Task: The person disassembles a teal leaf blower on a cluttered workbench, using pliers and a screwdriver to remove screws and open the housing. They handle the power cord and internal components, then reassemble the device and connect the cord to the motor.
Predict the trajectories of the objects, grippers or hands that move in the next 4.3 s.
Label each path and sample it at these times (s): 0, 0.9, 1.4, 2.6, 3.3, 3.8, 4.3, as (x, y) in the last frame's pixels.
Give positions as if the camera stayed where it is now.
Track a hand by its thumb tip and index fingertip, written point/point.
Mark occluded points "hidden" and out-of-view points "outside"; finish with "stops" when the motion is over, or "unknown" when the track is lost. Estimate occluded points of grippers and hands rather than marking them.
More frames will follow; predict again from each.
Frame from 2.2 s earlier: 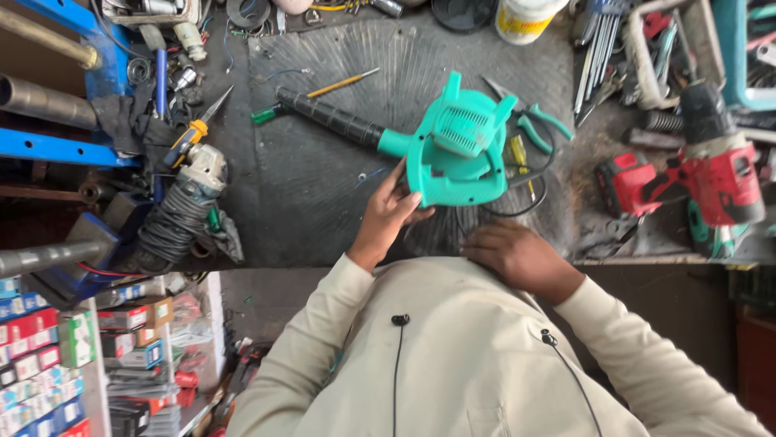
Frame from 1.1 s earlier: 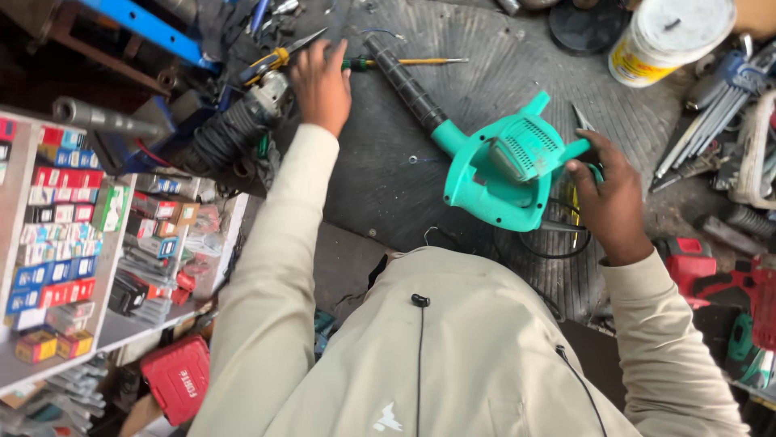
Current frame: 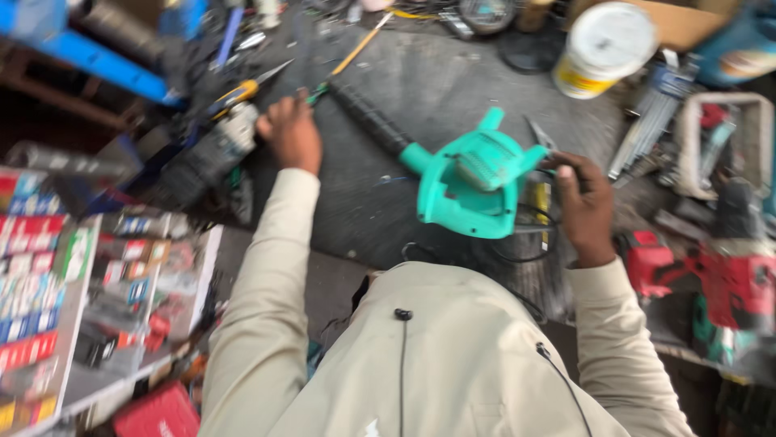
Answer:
teal leaf blower: (469, 180) (506, 73) (512, 52) (521, 48) (525, 40) outside outside
green screwdriver with long yellow shaft: (344, 63) outside stops
green-handled screwdriver with steel shaft: (234, 181) (234, 181) (234, 181) hidden (234, 49) (413, 32) outside
left hand: (310, 93)/(305, 65) (486, 135)/(482, 35) (490, 143)/(502, 6) (235, 31)/(204, 10) (235, 45)/(220, 41) (427, 1)/outside (555, 29)/outside

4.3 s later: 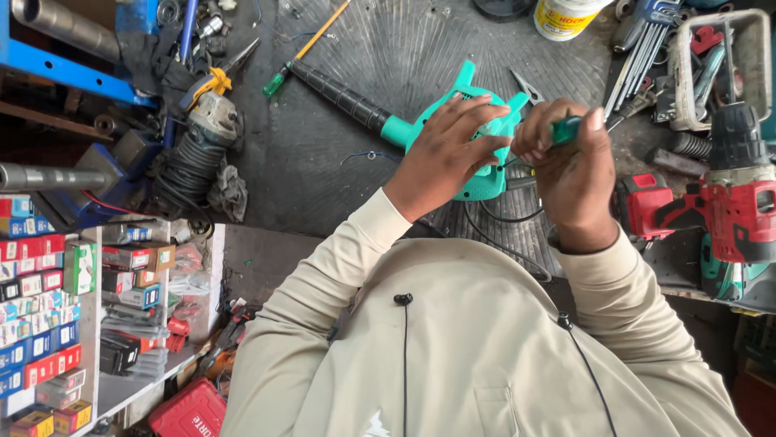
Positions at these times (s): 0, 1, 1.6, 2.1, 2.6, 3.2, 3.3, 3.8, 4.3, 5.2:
teal leaf blower: (458, 143) (457, 130) (455, 122) (466, 95) (477, 96) (483, 94) (484, 102) (465, 121) (423, 144) (434, 144)
green-handled screwdriver with steel shaft: (558, 132) (513, 148) (514, 126) (525, 86) (540, 96) (548, 92) (552, 87) (532, 120) (489, 143) (510, 186)
left hand: (500, 161)/(509, 137) (479, 145)/(490, 75) (484, 146)/(494, 61) (488, 126)/(504, 49) (496, 127)/(513, 56) (505, 123)/(514, 52) (501, 126)/(514, 56) (492, 138)/(498, 71) (456, 155)/(458, 89) (508, 186)/(539, 160)
right hand: (609, 108)/(549, 153) (545, 139)/(543, 170) (545, 116)/(524, 121) (554, 86)/(535, 100) (572, 106)/(555, 125) (580, 96)/(566, 118) (578, 97)/(566, 108) (539, 148)/(546, 124) (517, 143)/(502, 138) (507, 175)/(513, 144)

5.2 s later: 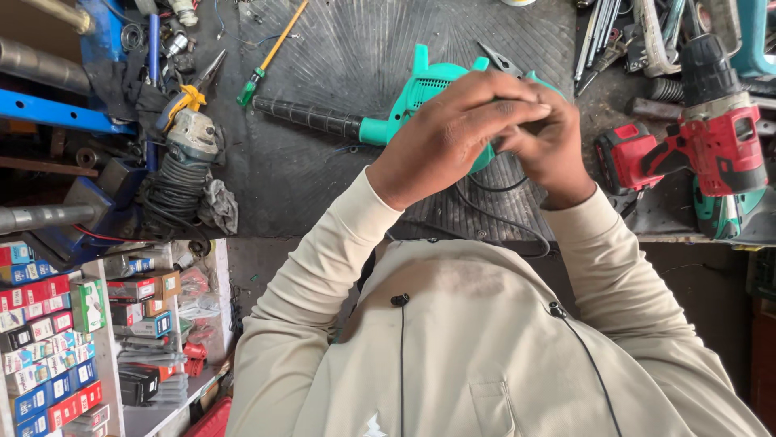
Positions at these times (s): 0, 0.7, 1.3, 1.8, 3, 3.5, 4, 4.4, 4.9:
teal leaf blower: (432, 112) (441, 100) (443, 98) (428, 101) (469, 102) (462, 99) (462, 99) (456, 106) (448, 111)
green-handled screwdriver with steel shaft: (515, 131) (520, 95) (517, 86) (512, 88) (446, 103) (434, 139) (468, 139) (499, 131) (491, 154)
left hand: (513, 135)/(540, 100) (546, 115)/(565, 56) (532, 114)/(532, 46) (499, 111)/(500, 56) (484, 108)/(466, 100) (470, 143)/(462, 112) (488, 150)/(490, 105) (474, 168)/(471, 120) (461, 170)/(471, 135)
right hand: (507, 131)/(508, 101) (503, 105)/(523, 103) (504, 110)/(504, 102) (489, 115)/(488, 105) (508, 124)/(511, 113) unknown

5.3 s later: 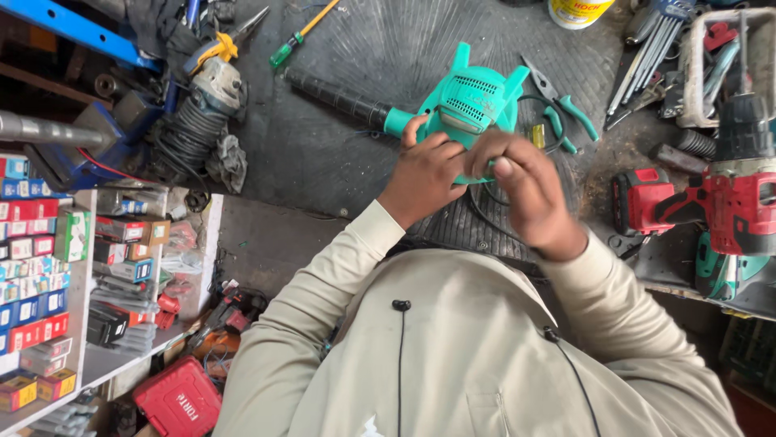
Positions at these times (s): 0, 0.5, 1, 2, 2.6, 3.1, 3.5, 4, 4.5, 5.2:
teal leaf blower: (466, 121) (463, 121) (470, 120) (469, 137) stops
green-handled screwdriver with steel shaft: (492, 168) (507, 170) (510, 194) (510, 210) (504, 205) (501, 212) (511, 199) (501, 200) (513, 199) (477, 227)
left hand: (464, 186)/(473, 160) (473, 187)/(484, 148) (484, 172)/(496, 134) (522, 233)/(537, 204) (525, 247)/(529, 202) (513, 248)/(540, 175) (509, 209)/(509, 194) (511, 211)/(513, 197) (509, 210)/(510, 188) (495, 220)/(516, 203)
right hand: (507, 164)/(496, 181) (511, 181)/(504, 190) (497, 224)/(510, 189) (494, 222)/(504, 186) (492, 211)/(501, 193) (491, 207)/(488, 196) (485, 196)/(497, 186) (493, 196)/(499, 191) (496, 200)/(506, 192) (497, 204)/(508, 196)

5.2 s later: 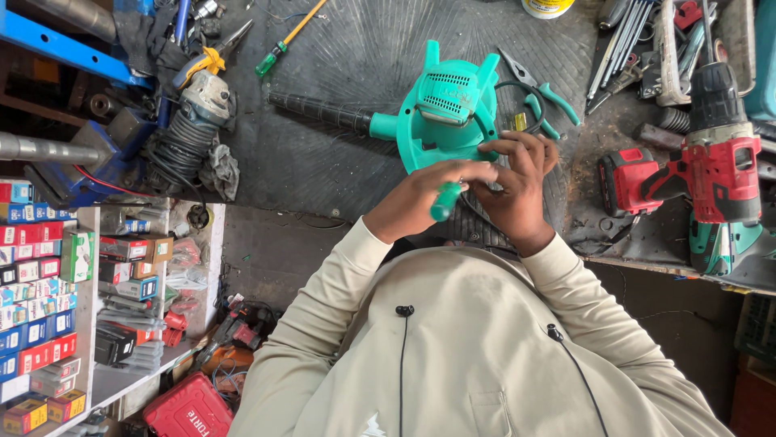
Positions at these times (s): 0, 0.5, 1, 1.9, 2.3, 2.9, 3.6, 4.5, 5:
teal leaf blower: (444, 117) (444, 105) (444, 105) (413, 107) (310, 111) (322, 125) (350, 108) (373, 107) (393, 119)
green-handled screwdriver with steel shaft: (447, 199) (349, 139) (352, 141) (370, 167) (299, 187) (277, 193) (288, 181) (307, 171) (346, 183)
left hand: (465, 191)/(482, 170) (387, 140)/(393, 139) (381, 143)/(387, 143) (377, 171)/(378, 162) (302, 149)/(320, 138) (317, 160)/(346, 166) (337, 144)/(356, 149) (337, 144)/(363, 146) (367, 192)/(372, 162)
right hand: (471, 179)/(479, 168) (571, 8)/(576, 7) outside (410, 170)/(397, 141) (286, 194)/(288, 178) (283, 190)/(284, 192) (283, 183)/(287, 190) (295, 199)/(320, 176) (336, 190)/(346, 179)

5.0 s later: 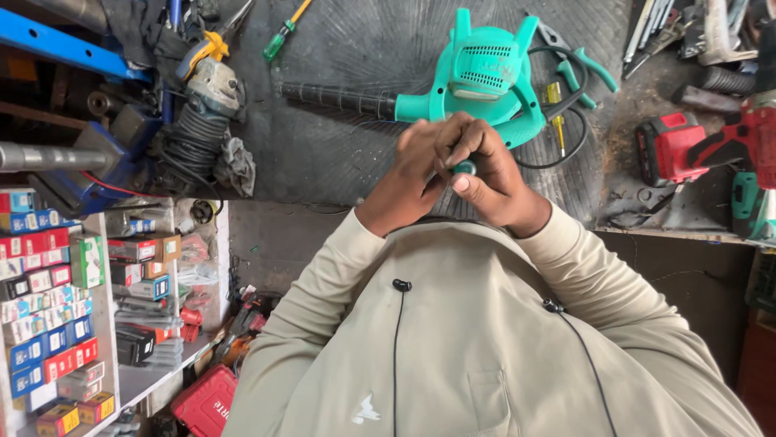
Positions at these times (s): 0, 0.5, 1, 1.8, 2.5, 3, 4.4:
green-handled screwdriver with steel shaft: (463, 170) (466, 152) (473, 162) (474, 161) (466, 174) (466, 169) (452, 41)
left hand: (447, 176)/(459, 144) (453, 159)/(444, 155) (472, 299)/(503, 275) (444, 193)/(451, 163) (503, 206)/(463, 167) (453, 185)/(446, 164) (451, 169)/(448, 160)
right hand: (460, 178)/(456, 165) (443, 165)/(447, 154) (436, 176)/(446, 156) (448, 182)/(435, 145) (462, 191)/(463, 164) (454, 192)/(450, 173) (485, 6)/(450, 64)

